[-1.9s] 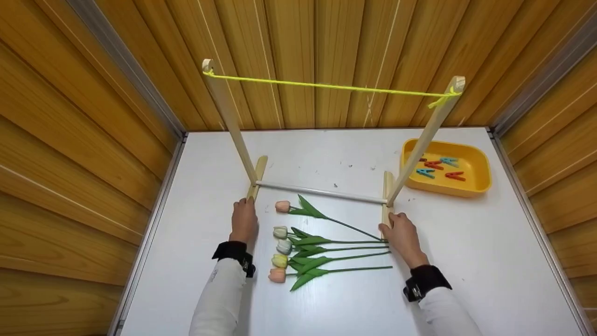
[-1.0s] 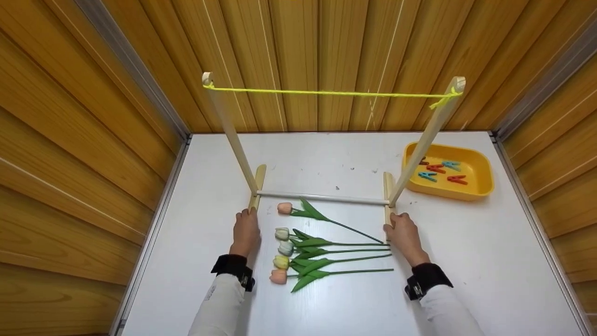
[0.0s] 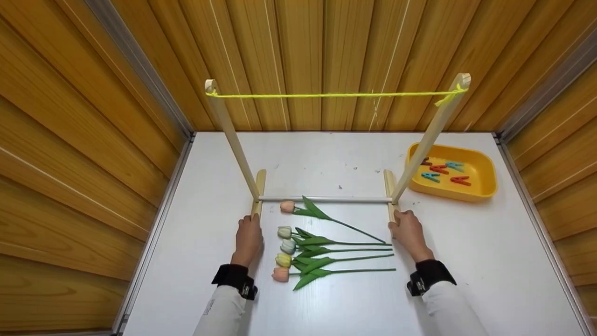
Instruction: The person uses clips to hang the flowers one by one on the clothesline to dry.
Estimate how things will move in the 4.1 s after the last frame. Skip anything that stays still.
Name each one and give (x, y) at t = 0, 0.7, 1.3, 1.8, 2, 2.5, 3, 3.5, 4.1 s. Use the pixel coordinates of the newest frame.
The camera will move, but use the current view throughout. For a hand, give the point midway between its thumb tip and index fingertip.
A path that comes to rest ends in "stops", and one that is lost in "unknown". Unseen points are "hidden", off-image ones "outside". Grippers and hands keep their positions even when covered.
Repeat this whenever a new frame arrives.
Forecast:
yellow plastic tray: (451, 173) (451, 173) (451, 173) (452, 171) (452, 172) (455, 179) (456, 190) (457, 195) (458, 197)
right hand: (399, 225) (399, 221) (427, 186) (424, 188) (424, 191) (427, 199) (432, 212) (424, 210) (417, 207)

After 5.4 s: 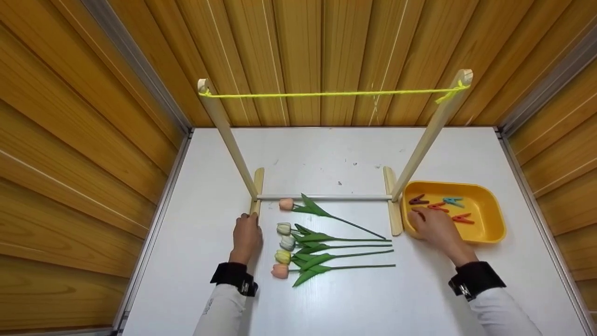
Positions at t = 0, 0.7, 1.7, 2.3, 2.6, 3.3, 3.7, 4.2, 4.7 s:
blue clothespin: (433, 184) (433, 184) (429, 219) (428, 215) (430, 206) (404, 208) (401, 216) (396, 219) (394, 222)
left hand: (261, 226) (261, 226) (261, 226) (261, 226) (261, 226) (261, 226) (261, 222) (302, 218) (344, 256)
right hand: (416, 219) (437, 220) (437, 223) (437, 217) (436, 210) (410, 206) (401, 206) (396, 205) (395, 206)

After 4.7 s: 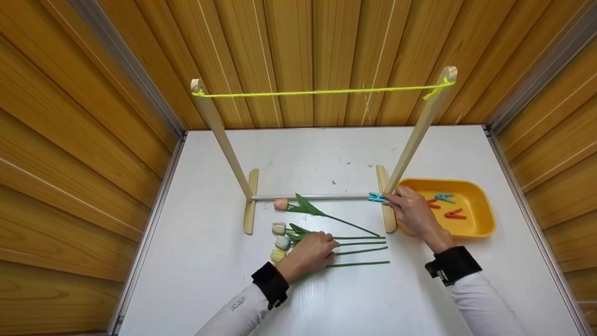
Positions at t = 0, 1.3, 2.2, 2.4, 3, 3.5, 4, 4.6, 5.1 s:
blue clothespin: (377, 198) (378, 201) (376, 201) (375, 201) (376, 202) (375, 202) (370, 203) (360, 193) (337, 171)
pink tulip: (314, 267) (318, 264) (302, 222) (293, 209) (271, 172) (249, 155) (249, 150) stops
left hand: (339, 254) (342, 265) (321, 220) (311, 202) (282, 167) (258, 152) (261, 148) stops
right hand: (388, 203) (388, 206) (386, 207) (386, 206) (387, 208) (385, 209) (382, 209) (370, 198) (349, 175)

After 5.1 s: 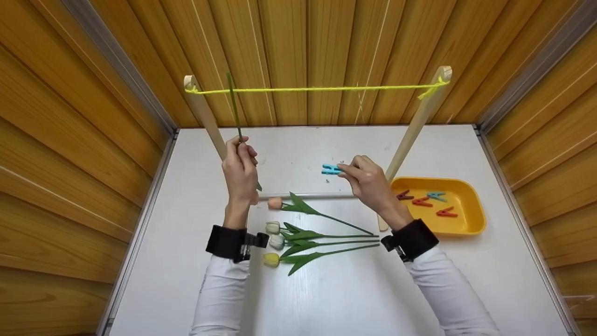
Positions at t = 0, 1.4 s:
blue clothespin: (331, 170) (262, 95)
right hand: (343, 174) (276, 94)

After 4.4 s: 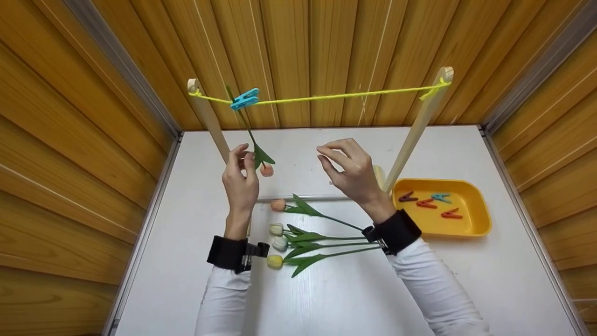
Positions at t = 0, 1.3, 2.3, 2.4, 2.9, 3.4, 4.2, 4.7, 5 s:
red clothespin: (451, 214) (451, 214) (451, 214) (451, 214) (451, 214) (449, 215) (450, 214) (448, 212) (439, 200)
left hand: (254, 153) (302, 187) (319, 204) (320, 206) (325, 213) (327, 217) (331, 224) (334, 227) (336, 228)
right hand: (324, 156) (417, 193) (451, 216) (453, 217) (454, 216) (455, 217) (460, 219) (455, 217) (450, 207)

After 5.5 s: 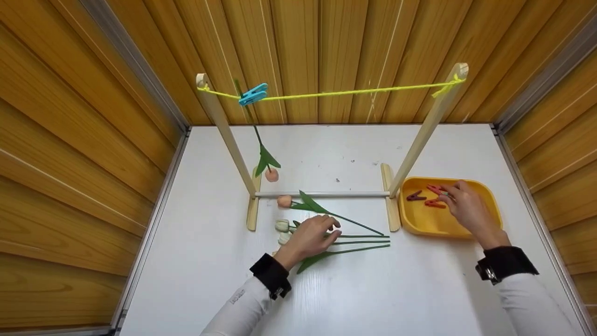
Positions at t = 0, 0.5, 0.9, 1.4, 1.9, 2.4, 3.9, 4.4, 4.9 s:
red clothespin: (437, 190) (414, 187) (401, 187) (395, 185) (391, 186) (391, 188) (394, 189) (390, 191) (387, 193)
yellow tulip: (319, 256) (319, 256) (319, 256) (319, 256) (319, 255) (318, 255) (315, 218) (307, 197) (300, 186)
left hand: (345, 233) (347, 243) (347, 253) (346, 257) (343, 256) (341, 255) (329, 218) (323, 195) (315, 182)
right hand: (444, 196) (426, 195) (412, 194) (404, 191) (399, 192) (399, 194) (403, 197) (399, 199) (396, 200)

